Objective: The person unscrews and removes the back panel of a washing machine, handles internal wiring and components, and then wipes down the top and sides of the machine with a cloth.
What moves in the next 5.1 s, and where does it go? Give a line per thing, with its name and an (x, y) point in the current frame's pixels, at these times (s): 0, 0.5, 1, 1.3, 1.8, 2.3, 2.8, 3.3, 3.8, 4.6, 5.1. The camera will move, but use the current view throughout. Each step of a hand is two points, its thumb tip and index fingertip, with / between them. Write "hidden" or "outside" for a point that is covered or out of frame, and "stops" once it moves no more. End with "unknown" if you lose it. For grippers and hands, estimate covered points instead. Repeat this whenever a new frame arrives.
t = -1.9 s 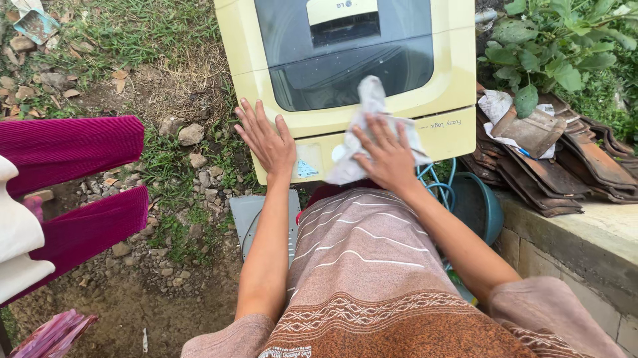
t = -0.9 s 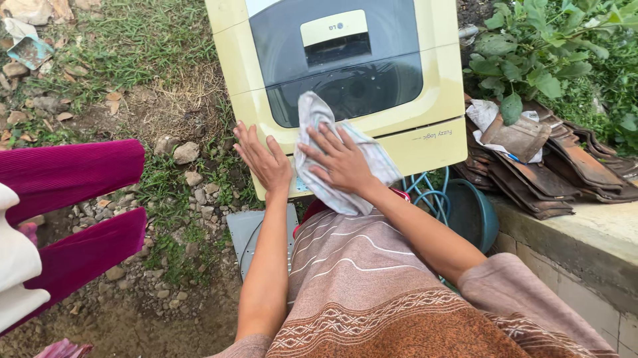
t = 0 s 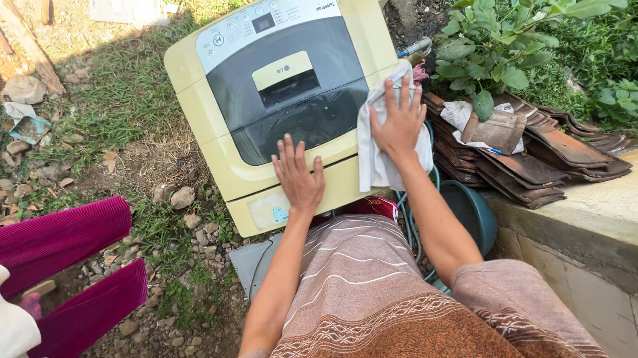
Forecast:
white striped cloth: (393, 131) (400, 114) (389, 86) (388, 91) (366, 51) (354, 4) outside (229, 41) (274, 22) (256, 57) (171, 100)
left hand: (316, 157)/(299, 141) (348, 140)/(328, 117) (354, 126)/(334, 105) (354, 123)/(334, 100) (350, 117)/(330, 95) (349, 112)/(328, 91) (345, 112)/(324, 91) (347, 114)/(325, 92) (341, 112)/(321, 93) (242, 186)/(217, 183) (223, 189)/(198, 188)
right hand: (371, 114)/(389, 83) (377, 102)/(391, 69) (372, 69)/(380, 37) (367, 95)/(366, 64) (341, 59)/(340, 27) outside outside (191, 43)/(178, 20) (259, 19)/outside (230, 73)/(232, 35) (151, 125)/(139, 98)

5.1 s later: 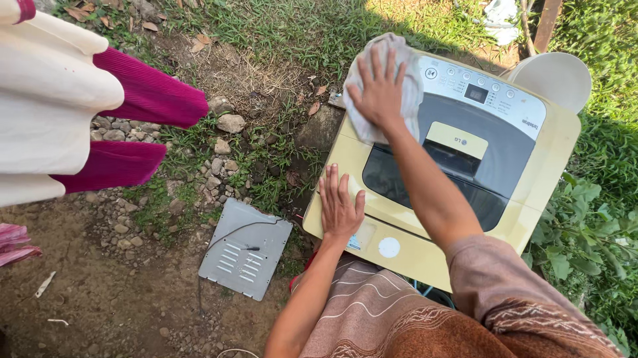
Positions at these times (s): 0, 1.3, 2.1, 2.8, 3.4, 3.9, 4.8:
white striped cloth: (384, 87) (471, 233) (415, 157) (474, 172) (549, 187) (474, 191) (536, 198)
left hand: (362, 193)/(345, 175) (376, 218)/(369, 197) (410, 203)/(397, 179) (419, 198)/(405, 179) (453, 211)/(446, 186) (453, 226)/(462, 194) (455, 209)/(453, 184)
right hand: (349, 90)/(360, 62) (461, 242)/(475, 218) (404, 174)/(411, 153) (475, 172)/(493, 163) (534, 169)/(565, 165) (463, 196)/(475, 178) (516, 188)/(532, 182)

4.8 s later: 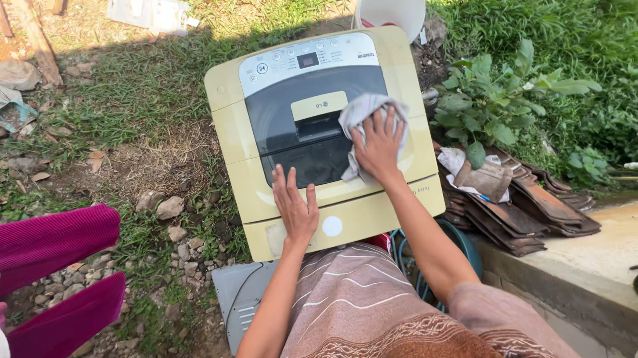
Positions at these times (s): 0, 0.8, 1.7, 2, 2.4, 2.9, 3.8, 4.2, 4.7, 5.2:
white striped cloth: (372, 131) (395, 171) (254, 246) (318, 247) (399, 225) (370, 241) (202, 286) (170, 273) (186, 238) (183, 118)
left hand: (311, 185)/(291, 167) (316, 193)/(315, 187) (272, 243)/(262, 223) (320, 264)/(313, 240) (331, 244)/(331, 234) (270, 279)/(261, 268) (201, 314)/(195, 301) (167, 285)/(172, 267) (166, 223)/(175, 213) (184, 107)/(177, 94)
right hand: (351, 134)/(362, 120) (389, 191)/(396, 175) (272, 285)/(271, 268) (349, 261)/(356, 260) (400, 236)/(420, 212) (364, 269)/(355, 242) (195, 309)/(176, 298) (153, 296)/(141, 275) (192, 243)/(195, 221) (197, 234)/(201, 211)

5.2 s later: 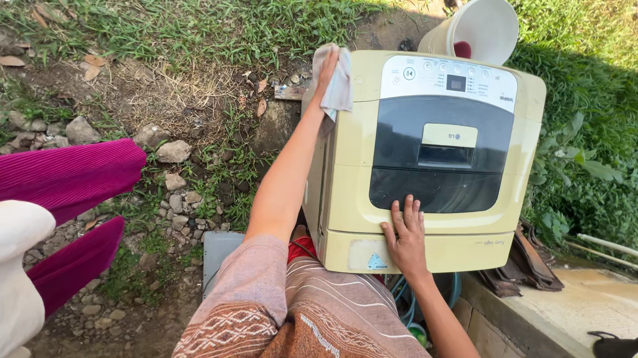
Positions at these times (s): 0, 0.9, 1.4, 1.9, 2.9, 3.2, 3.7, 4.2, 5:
white striped cloth: (333, 80) (344, 233) (442, 251) (512, 267) (575, 176) (583, 117) (584, 85) (528, 96) (477, 244)
left hand: (343, 69)/(338, 51) (351, 238)/(347, 223) (449, 277)/(449, 255) (512, 267)/(510, 261) (574, 228)/(579, 202) (575, 220)/(580, 193) (580, 215)/(576, 188) (574, 233)/(568, 206) (454, 251)/(447, 233)
right hand: (384, 225)/(395, 203) (409, 221)/(418, 200) (476, 293)/(486, 282) (472, 272)/(495, 261) (601, 145)/(583, 153) (612, 83)/(599, 91) (584, 49)/(576, 62) (502, 81)/(511, 51) (462, 276)/(464, 248)

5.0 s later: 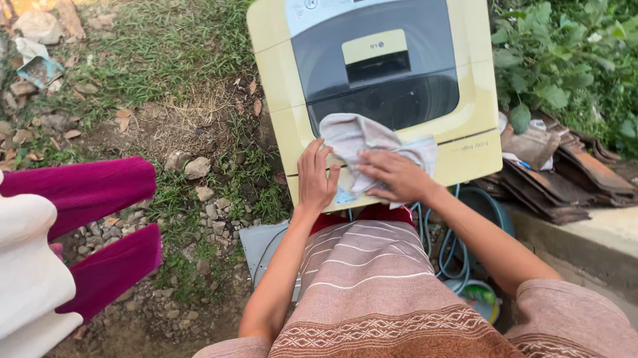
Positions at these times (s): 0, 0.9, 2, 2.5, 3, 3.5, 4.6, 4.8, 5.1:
white striped cloth: (375, 153) (371, 166) (456, 144) (284, 168) (245, 139) (253, 122) (307, 101) (320, 96) (318, 115)
left hand: (337, 163)/(328, 148) (312, 169)/(304, 154) (293, 174)/(300, 163) (226, 203)/(224, 198) (247, 194)/(251, 191) (239, 169)/(236, 158) (315, 123)/(319, 96) (325, 113)/(330, 88) (323, 130)/(323, 98)
right hand: (370, 190)/(361, 161) (339, 175)/(332, 159) (452, 159)/(464, 134) (264, 177)/(273, 149) (229, 148)/(241, 121) (233, 129)/(237, 102) (305, 139)/(316, 110) (310, 130)/(326, 103) (310, 145)/(321, 120)

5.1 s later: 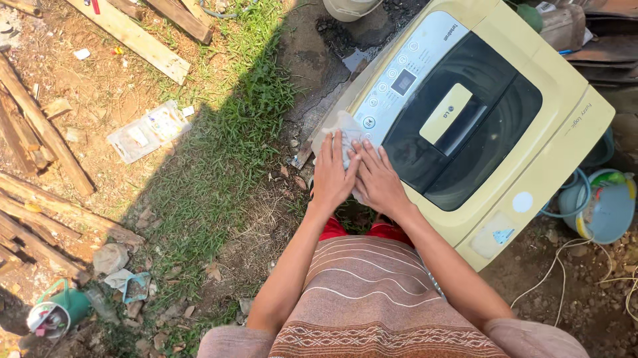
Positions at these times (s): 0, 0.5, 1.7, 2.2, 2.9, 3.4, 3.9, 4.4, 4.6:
white striped cloth: (345, 149) (320, 154) outside (350, 8) (270, 123) (284, 91) outside (470, 35) (501, 80)
left hand: (358, 158)/(338, 133) (352, 164)/(328, 132) outside outside (277, 128)/(263, 105) (316, 77)/(298, 43) outside (509, 69)/(522, 39) (494, 129)/(513, 114)
right hand: (356, 177)/(350, 152) (396, 140)/(432, 121) (333, 90)/(376, 72) (335, 92)/(377, 73) (344, 93)/(381, 79) (339, 93)/(368, 75) (350, 88)/(380, 69) (348, 89)/(378, 72) (353, 88)/(374, 73)

